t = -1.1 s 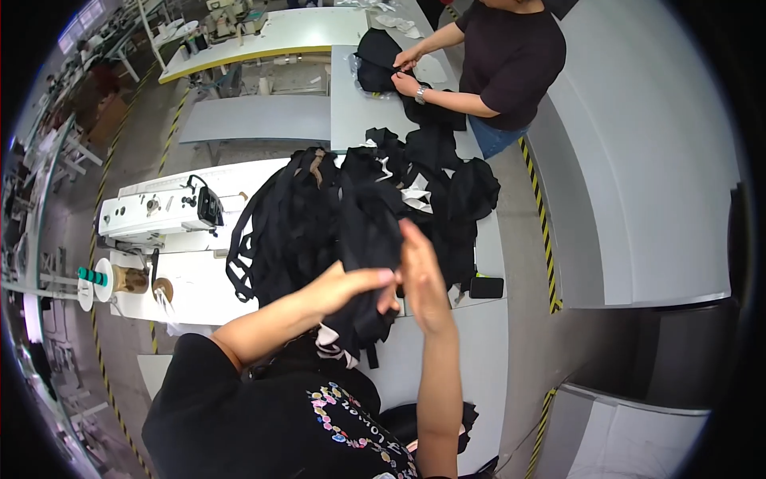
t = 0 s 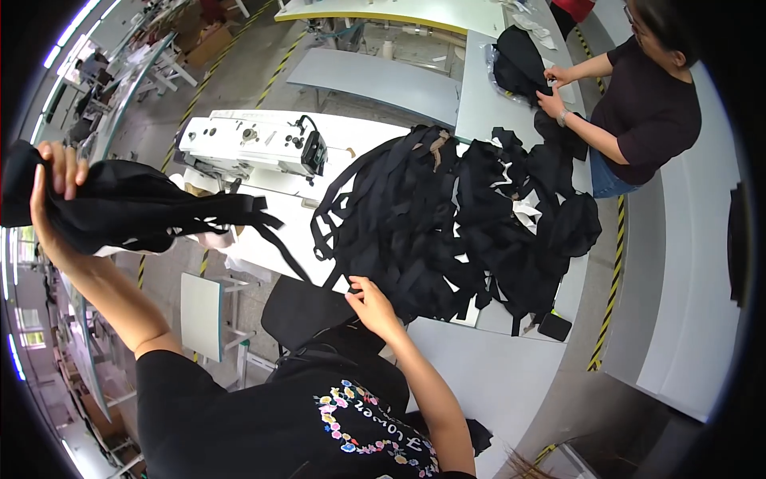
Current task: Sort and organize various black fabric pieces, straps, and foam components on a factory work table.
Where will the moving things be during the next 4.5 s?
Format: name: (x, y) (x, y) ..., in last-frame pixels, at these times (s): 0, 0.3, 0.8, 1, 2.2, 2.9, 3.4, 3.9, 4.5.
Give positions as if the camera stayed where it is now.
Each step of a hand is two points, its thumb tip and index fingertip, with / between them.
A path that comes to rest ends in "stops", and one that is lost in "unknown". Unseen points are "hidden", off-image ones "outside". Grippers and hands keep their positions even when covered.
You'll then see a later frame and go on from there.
bundle of black fabric straps: (120, 206) (105, 179) (232, 220) (284, 218) (298, 215) stops
left hand: (45, 167)/(51, 156) (45, 145)/(52, 129) (225, 193)/(232, 189) (271, 195)/(281, 195) (228, 154)/(218, 140) (194, 162)/(189, 155) (300, 227)/(300, 213) (421, 277)/(440, 270) (489, 306)/(487, 308)
right hand: (349, 296)/(353, 280) (362, 300)/(363, 292) (387, 317)/(382, 316) (392, 319)/(387, 319) (406, 302)/(401, 302) (403, 302)/(401, 305) (398, 306)/(396, 306) (413, 331)/(413, 329) (446, 414)/(447, 412)

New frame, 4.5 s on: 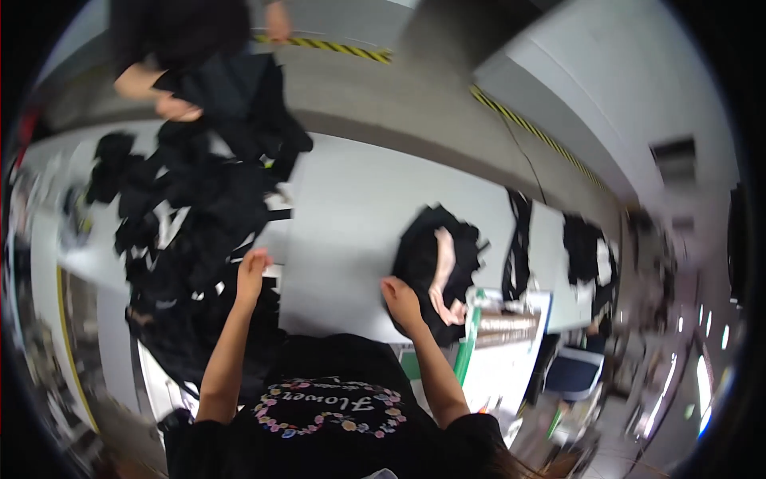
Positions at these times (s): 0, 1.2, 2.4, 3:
stack of black fabric pieces with pink strip: (437, 269) (454, 278) outside outside
left hand: (264, 256)/(269, 254) (412, 285)/(385, 272) (436, 467)/(428, 456) outside
right hand: (388, 287)/(387, 284) (444, 301)/(446, 289) outside outside/(332, 478)

